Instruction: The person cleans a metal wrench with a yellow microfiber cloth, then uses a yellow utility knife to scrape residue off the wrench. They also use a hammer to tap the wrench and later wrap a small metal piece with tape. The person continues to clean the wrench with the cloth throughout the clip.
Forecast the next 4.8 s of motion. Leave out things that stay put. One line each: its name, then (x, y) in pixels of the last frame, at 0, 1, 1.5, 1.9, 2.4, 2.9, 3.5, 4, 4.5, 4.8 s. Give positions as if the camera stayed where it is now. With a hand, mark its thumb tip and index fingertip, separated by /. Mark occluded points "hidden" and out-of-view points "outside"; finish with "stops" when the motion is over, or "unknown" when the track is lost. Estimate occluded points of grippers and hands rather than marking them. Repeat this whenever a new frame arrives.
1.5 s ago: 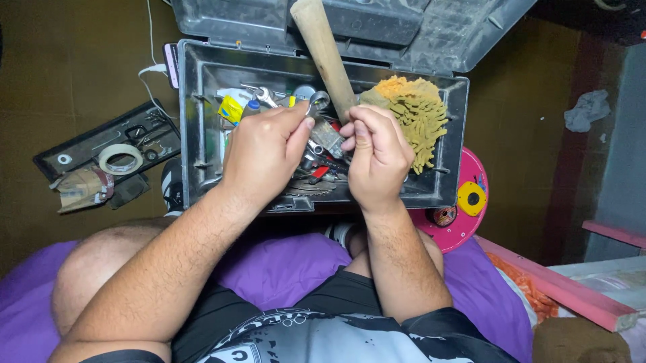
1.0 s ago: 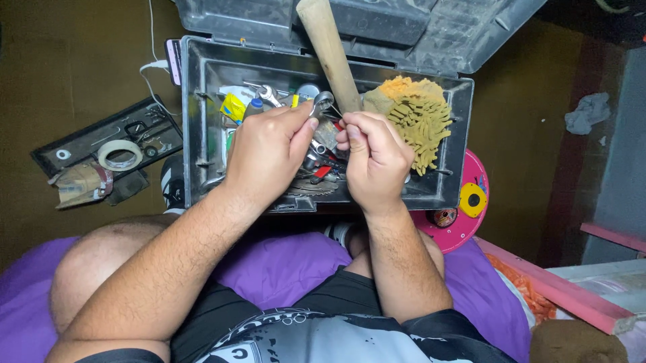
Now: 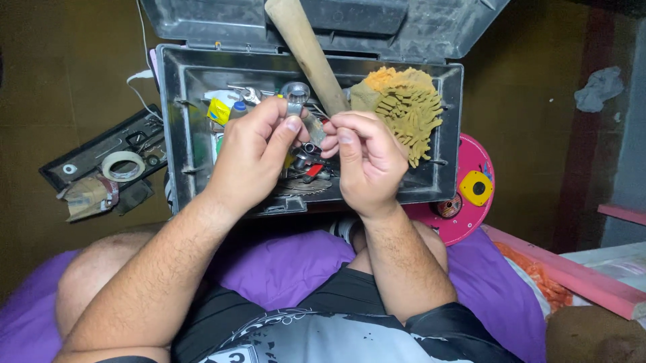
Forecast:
left hand: (292, 116)/(306, 120) (297, 123)/(305, 131) (297, 127)/(301, 132) (295, 128)/(299, 135) (296, 128)/(299, 137) (295, 129)/(297, 137) (298, 131)/(296, 137) (300, 133)/(296, 139) (294, 126)/(296, 134) (295, 127)/(296, 135)
right hand: (344, 126)/(334, 120) (327, 124)/(313, 120) (327, 129)/(313, 123) (327, 129)/(312, 121) (324, 130)/(313, 122) (325, 127)/(314, 117) (317, 131)/(307, 122) (315, 131)/(305, 117) (328, 130)/(320, 116) (324, 130)/(315, 120)

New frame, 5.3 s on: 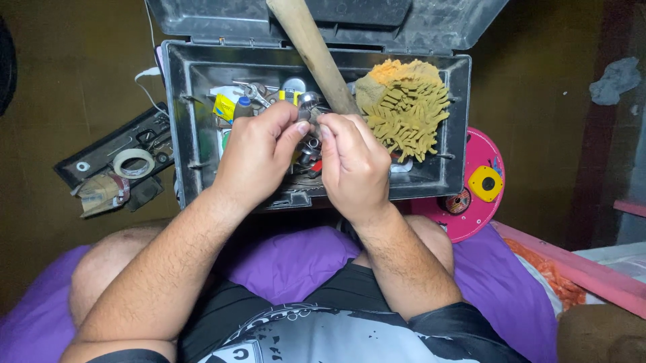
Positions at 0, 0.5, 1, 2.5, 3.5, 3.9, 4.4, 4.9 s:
thin metal pin: hidden hidden hidden (318, 121) (318, 117) (314, 118) (321, 128) (318, 142)
right hand: (328, 125)/(317, 117) (330, 122)/(317, 112) (329, 123)/(321, 113) (341, 125)/(320, 124) (338, 119)/(323, 115) (333, 122)/(318, 120) (333, 129)/(319, 123) (322, 133)/(308, 126)

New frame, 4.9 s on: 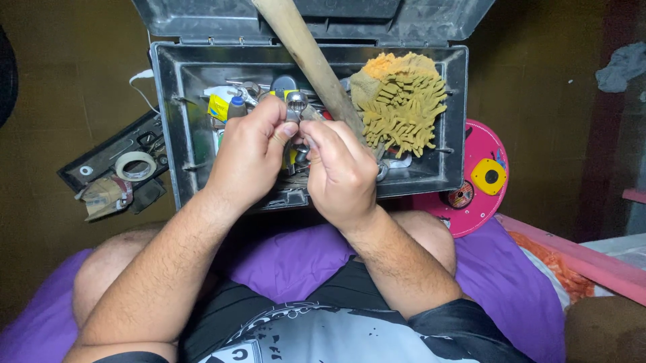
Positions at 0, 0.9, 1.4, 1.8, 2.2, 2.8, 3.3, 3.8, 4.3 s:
thin metal pin: (310, 140) (310, 139) (311, 137) (309, 136) (311, 134) (311, 119) (305, 117) (305, 114) hidden
left hand: (290, 120)/(292, 132) (291, 119)/(292, 132) (292, 121)/(294, 132) (291, 120)/(293, 132) (292, 122)/(294, 133) (290, 118)/(296, 128) (289, 117)/(297, 127) (286, 115)/(293, 122) (282, 117)/(289, 111)
right hand: (313, 130)/(299, 125) (318, 131)/(301, 126) (314, 127)/(299, 122) (314, 128)/(299, 121) (315, 126)/(301, 121) (332, 122)/(317, 120) (323, 119)/(309, 120) (325, 120)/(311, 117) (315, 117)/(300, 111)

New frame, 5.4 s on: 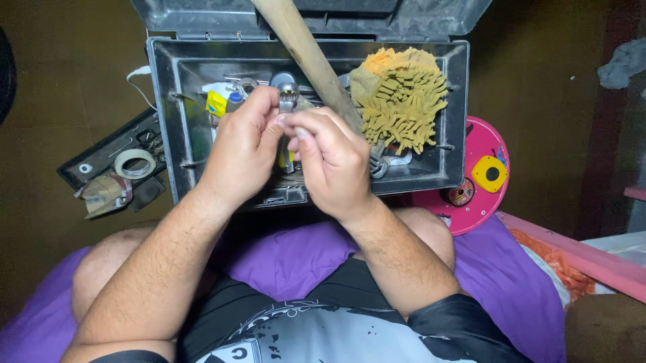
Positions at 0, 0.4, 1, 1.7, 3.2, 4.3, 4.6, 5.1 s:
silver combination wrench: (286, 107) (294, 95) (297, 100) (296, 98) (294, 99) (310, 109) (287, 104) (198, 83)
thin metal pin: hidden (318, 97) (311, 93) (306, 94) (306, 94) (349, 100) (384, 94) (349, 109)
left hand: (279, 112)/(289, 112) (290, 102)/(301, 88) (290, 103)/(300, 89) (288, 101)/(298, 85) (289, 100)/(298, 85) (316, 119)/(309, 110) (329, 149)/(304, 148) (283, 94)/(297, 90)
right hand: (306, 125)/(285, 118) (341, 111)/(325, 103) (327, 99)/(315, 89) (327, 103)/(312, 95) (324, 102)/(311, 92) (332, 106)/(318, 105) (368, 95)/(354, 86) (329, 115)/(317, 111)

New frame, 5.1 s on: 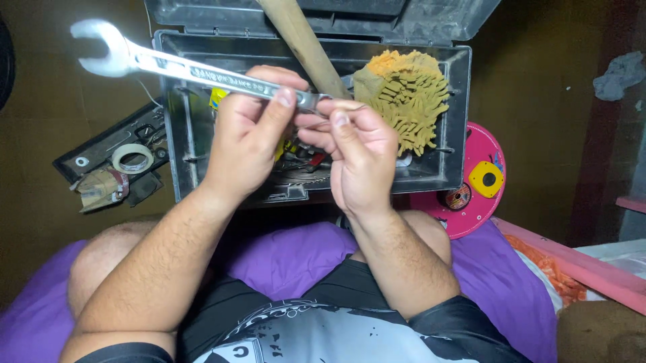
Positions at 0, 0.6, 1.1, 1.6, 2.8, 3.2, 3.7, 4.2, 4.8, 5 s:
silver combination wrench: (207, 76) (239, 49) (240, 58) (233, 61) (228, 64) (226, 60) (223, 61) (221, 60) (217, 59) (215, 57)
thin metal pin: (355, 108) (335, 111) (317, 113) (314, 119) (311, 117) (315, 121) (310, 116) (317, 122) (304, 111) (308, 117)
left hand: (291, 89)/(305, 87) (282, 90)/(290, 101) (289, 100)/(298, 105) (281, 99)/(306, 109) (284, 97)/(306, 104) (281, 90)/(301, 100) (279, 90)/(301, 98) (275, 88)/(298, 94) (276, 88)/(297, 94) (268, 86)/(295, 93)
right hand: (335, 113)/(322, 109) (345, 104)/(334, 103) (336, 119)/(327, 118) (336, 122)/(321, 126) (336, 125)/(317, 125) (337, 121)/(321, 126) (333, 124)/(314, 120) (347, 117)/(323, 124) (320, 127)/(306, 117) (334, 128)/(311, 127)

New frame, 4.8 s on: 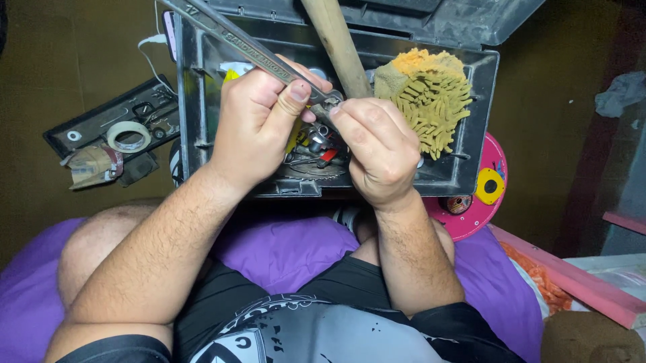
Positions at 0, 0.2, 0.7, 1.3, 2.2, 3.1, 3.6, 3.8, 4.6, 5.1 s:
thin metal pin: (331, 107) (334, 113) (350, 109) (344, 108) (338, 106) (336, 107) (341, 106) (340, 105) (340, 102) (341, 100)
left hand: (307, 80)/(324, 88) (300, 78)/(322, 87) (291, 70)/(319, 78) stops
right hand: (348, 126)/(331, 113) (361, 128)/(335, 124) (371, 125)/(360, 115) (365, 122)/(350, 114) (359, 123)/(342, 112) (356, 123)/(340, 115) (357, 126)/(347, 114) (357, 124)/(347, 111) (359, 122)/(347, 109) (357, 118)/(350, 104)

